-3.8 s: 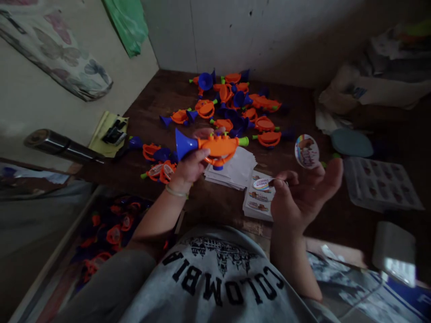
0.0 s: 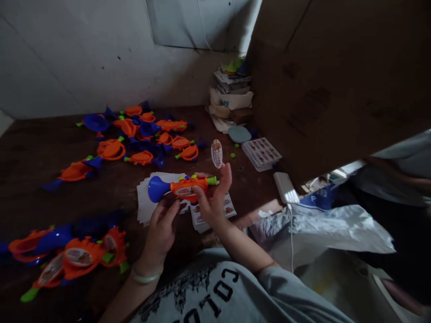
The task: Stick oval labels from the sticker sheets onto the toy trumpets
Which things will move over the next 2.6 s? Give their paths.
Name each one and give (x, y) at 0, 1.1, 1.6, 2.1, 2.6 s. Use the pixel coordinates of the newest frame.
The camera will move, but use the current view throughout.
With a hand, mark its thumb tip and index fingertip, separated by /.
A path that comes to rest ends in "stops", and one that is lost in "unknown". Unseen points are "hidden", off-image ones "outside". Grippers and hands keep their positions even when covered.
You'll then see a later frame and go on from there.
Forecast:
orange toy trumpet with blue bell: (187, 187) (191, 189) (176, 195) (176, 190) (174, 197)
large oval picture sticker: (217, 153) (209, 159) (160, 194) (181, 194) (180, 202)
right hand: (194, 188)/(225, 163) (184, 195)/(219, 175) (162, 220)/(169, 190) (187, 198)/(201, 165) (184, 194)/(192, 170)

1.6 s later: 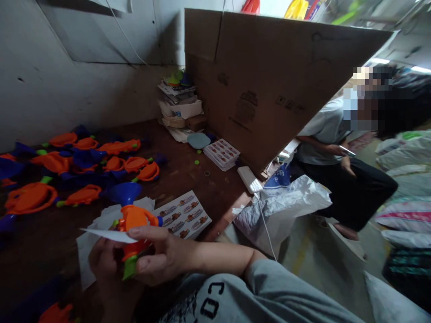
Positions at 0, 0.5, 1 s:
orange toy trumpet with blue bell: (133, 228) (125, 226) (125, 235)
large oval picture sticker: (110, 235) (127, 230) (133, 238)
right hand: (119, 266)/(122, 225) (137, 231)/(147, 189) (136, 226)/(144, 194)

